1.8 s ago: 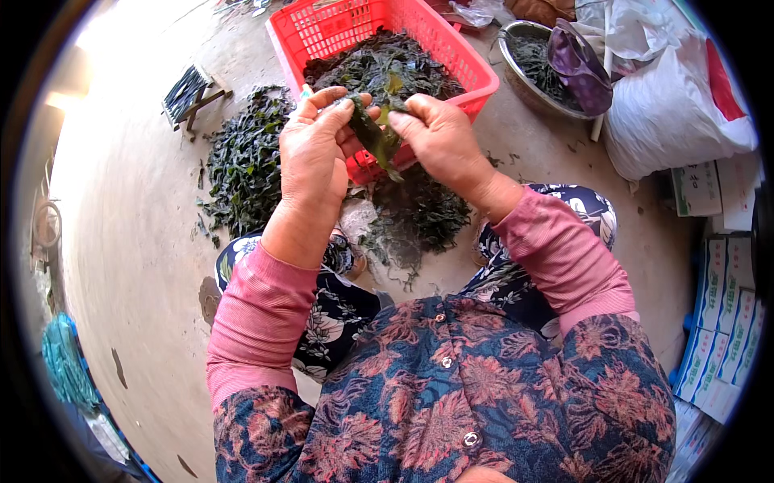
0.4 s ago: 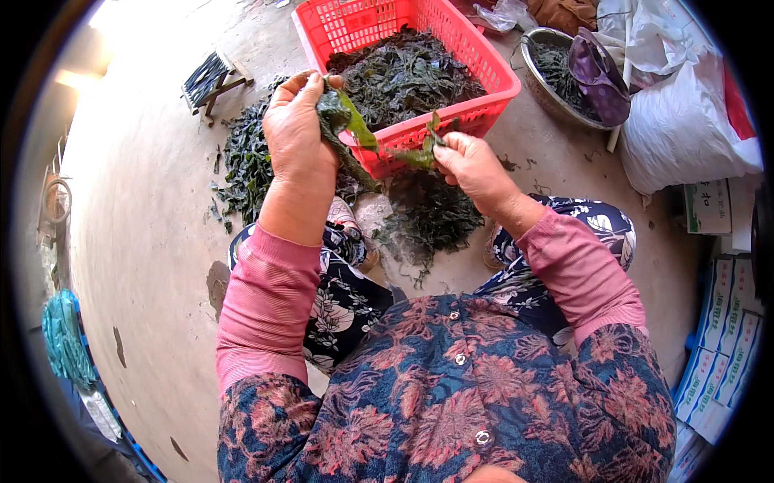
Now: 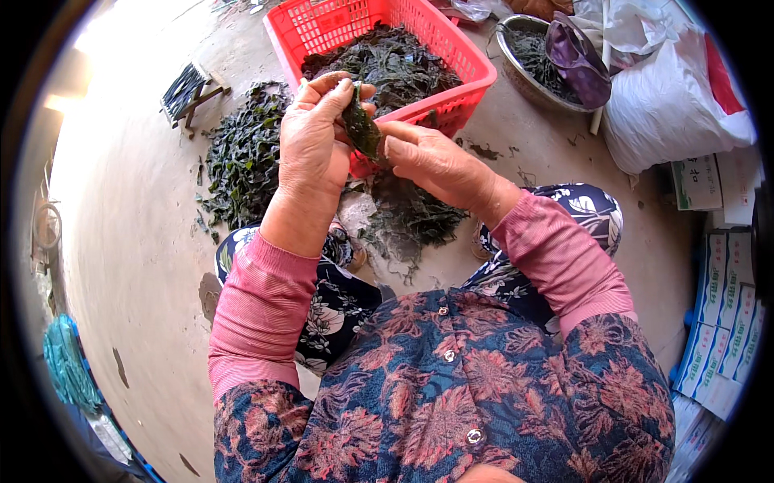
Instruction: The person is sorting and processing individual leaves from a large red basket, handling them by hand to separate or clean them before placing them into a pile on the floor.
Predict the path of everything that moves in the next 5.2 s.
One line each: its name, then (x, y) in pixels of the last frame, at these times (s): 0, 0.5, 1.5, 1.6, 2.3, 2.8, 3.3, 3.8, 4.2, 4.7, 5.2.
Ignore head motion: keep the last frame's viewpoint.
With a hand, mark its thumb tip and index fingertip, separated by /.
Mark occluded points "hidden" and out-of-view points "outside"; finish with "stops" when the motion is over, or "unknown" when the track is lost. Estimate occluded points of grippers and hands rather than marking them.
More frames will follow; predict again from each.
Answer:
green kelp strip: (362, 124) (362, 114) (394, 113) (389, 116) (364, 114) (341, 137) (369, 137) (410, 90) (419, 92) (417, 96) (366, 74)
left hand: (341, 81)/(342, 77) (305, 79)/(309, 72) (370, 112)/(361, 87) (373, 111)/(368, 118) (330, 110)/(335, 106) (281, 143)/(282, 148) (257, 166)/(251, 160) (390, 124)/(401, 111) (409, 129)/(410, 116) (388, 130)/(394, 125) (311, 91)/(310, 73)
right hand: (383, 144)/(361, 142) (408, 136)/(397, 140) (401, 112)/(399, 126) (397, 114)/(392, 127) (396, 129)/(400, 128) (365, 135)/(369, 135) (378, 155)/(382, 158) (416, 69)/(406, 66) (438, 59)/(435, 60) (458, 50)/(445, 47) (451, 62)/(434, 56)

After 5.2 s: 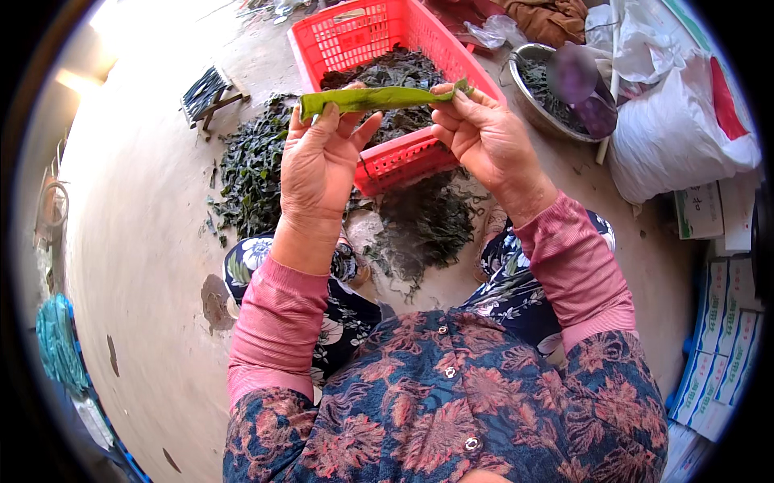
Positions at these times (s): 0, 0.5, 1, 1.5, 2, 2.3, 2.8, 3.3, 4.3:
green kelp strip: (381, 99) (396, 143) (399, 145) (392, 155) (399, 176) (387, 151) hidden hidden hidden
left hand: (330, 112)/(331, 94) (390, 134)/(394, 131) (388, 166)/(397, 138) (385, 146)/(390, 157) (386, 171)/(393, 158) (336, 152)/(340, 140) (231, 158)/(233, 141) (314, 225)/(312, 188) (320, 234)/(318, 188)
right hand: (460, 91)/(445, 86) (411, 127)/(395, 109) (407, 140)/(412, 145) (409, 162)/(417, 163) (413, 169)/(431, 165) (434, 141)/(451, 140) (453, 97)/(453, 96) (383, 83)/(387, 81) outside

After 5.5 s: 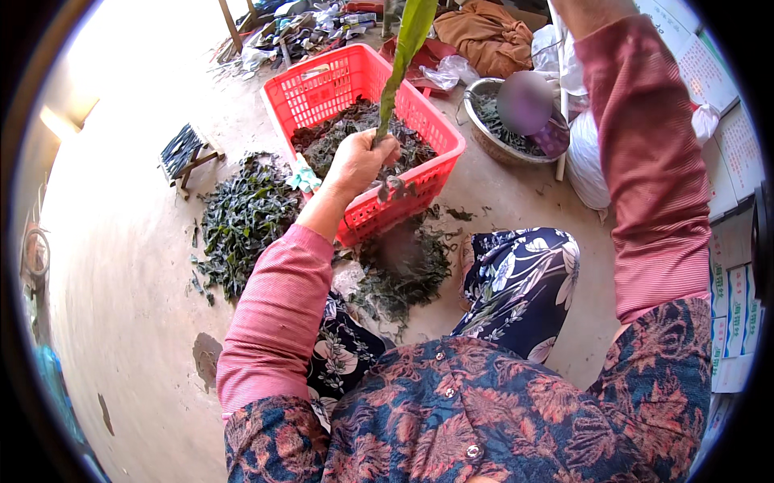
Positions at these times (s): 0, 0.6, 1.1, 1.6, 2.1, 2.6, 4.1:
long green kelp strip: (395, 78) (371, 161) (361, 149) (354, 144) (351, 156) (389, 182) (393, 185)
left hand: (394, 141)/(396, 146) (346, 120)/(376, 126) (314, 119)/(335, 119) (277, 116)/(301, 115) (328, 126)/(342, 127) (359, 140)/(376, 141) (388, 192)/(396, 174)

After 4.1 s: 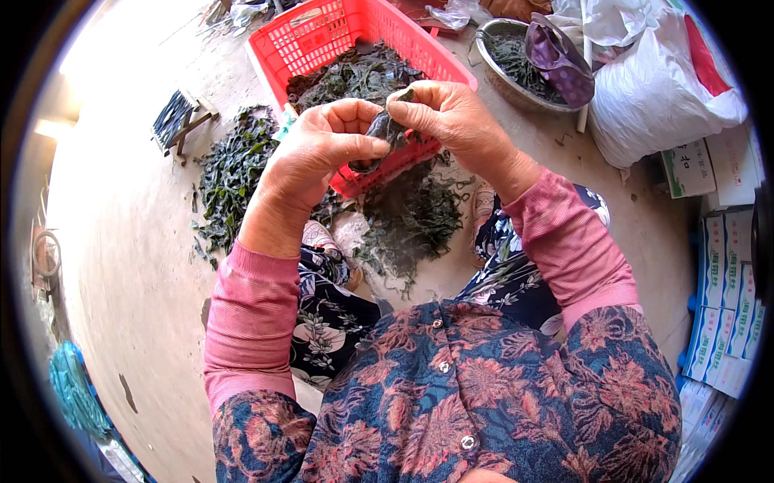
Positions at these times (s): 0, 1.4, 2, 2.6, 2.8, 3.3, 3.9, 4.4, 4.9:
long green kelp strip: (385, 129) (339, 152) (328, 165) (325, 172) (343, 173) (354, 129) (332, 127) (344, 144) (363, 130)
left hand: (377, 139)/(388, 116) (289, 151)/(290, 153) (322, 168)/(327, 158) (301, 180)/(302, 178) (257, 188)/(262, 181) (308, 112)/(369, 126) (265, 102)/(284, 91) (290, 94)/(316, 84) (298, 86)/(324, 76)
right hand: (392, 108)/(391, 120) (385, 151)/(403, 150) (337, 163)/(343, 156) (345, 177)/(341, 172) (353, 166)/(353, 161) (366, 111)/(356, 102) (400, 168)/(386, 161) (459, 69)/(427, 92) (380, 155)/(372, 168)

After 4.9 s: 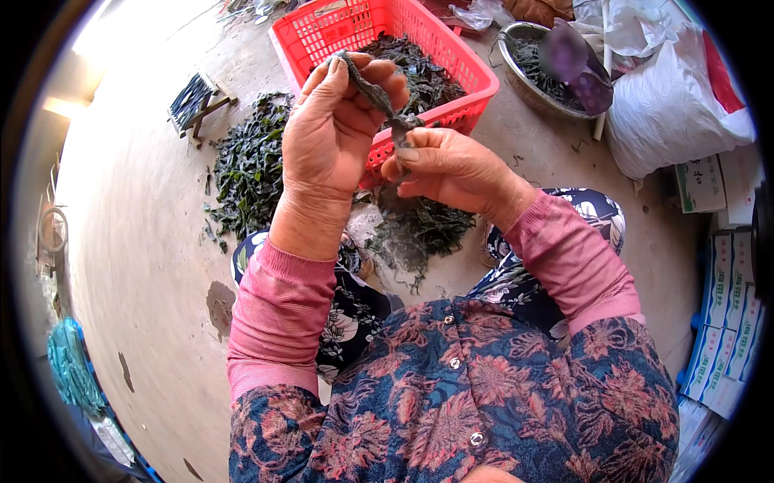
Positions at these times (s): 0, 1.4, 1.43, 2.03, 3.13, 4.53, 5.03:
long green kelp strip: (391, 115) (367, 118) (370, 120) (361, 121) (404, 138) (344, 148) (392, 160)
left hand: (329, 66)/(355, 59) (335, 64)/(353, 69) (336, 64)/(354, 69) (332, 62)/(352, 64) (398, 150)/(404, 131) (281, 150)/(282, 153) (261, 166)/(250, 160)
right hand: (406, 140)/(396, 153) (407, 134)/(388, 132) (400, 143)/(384, 146) (386, 163)/(372, 164) (409, 121)/(408, 136) (370, 145)/(369, 136) (371, 150)/(371, 152)

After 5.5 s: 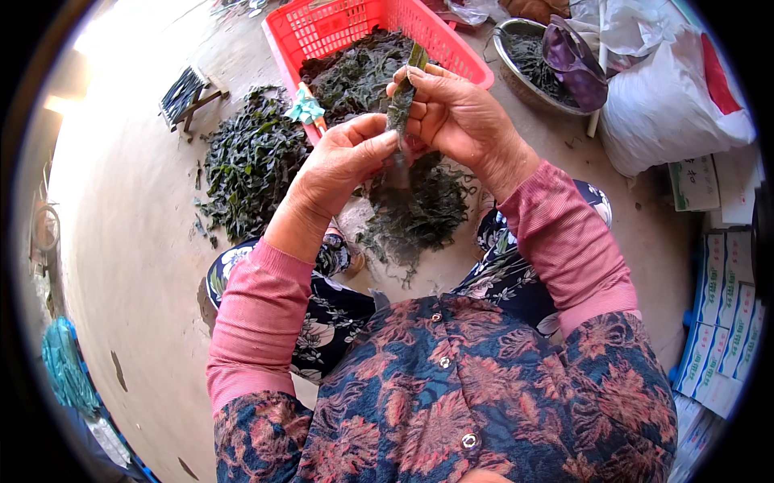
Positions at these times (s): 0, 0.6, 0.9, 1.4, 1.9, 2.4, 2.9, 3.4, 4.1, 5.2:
long green kelp strip: (402, 106) (370, 86) (375, 120) (382, 135) (388, 118) (395, 151) (380, 133) (316, 134) (383, 120) hidden
left hand: (392, 136)/(406, 126) (312, 87)/(315, 75) (345, 87)/(350, 82) (384, 146)/(395, 129) (374, 116)/(367, 120) (387, 146)/(396, 146) (343, 133)/(348, 120) (277, 122)/(285, 108) (364, 128)/(372, 133) (197, 157)/(200, 129)
right hand: (418, 71)/(405, 71) (447, 79)/(434, 78) (421, 90)/(406, 83) (392, 117)/(395, 110) (406, 116)/(410, 130) (406, 152)/(427, 146) (424, 122)/(439, 123) (394, 148)/(387, 128) (376, 144)/(381, 156) (450, 95)/(456, 90)

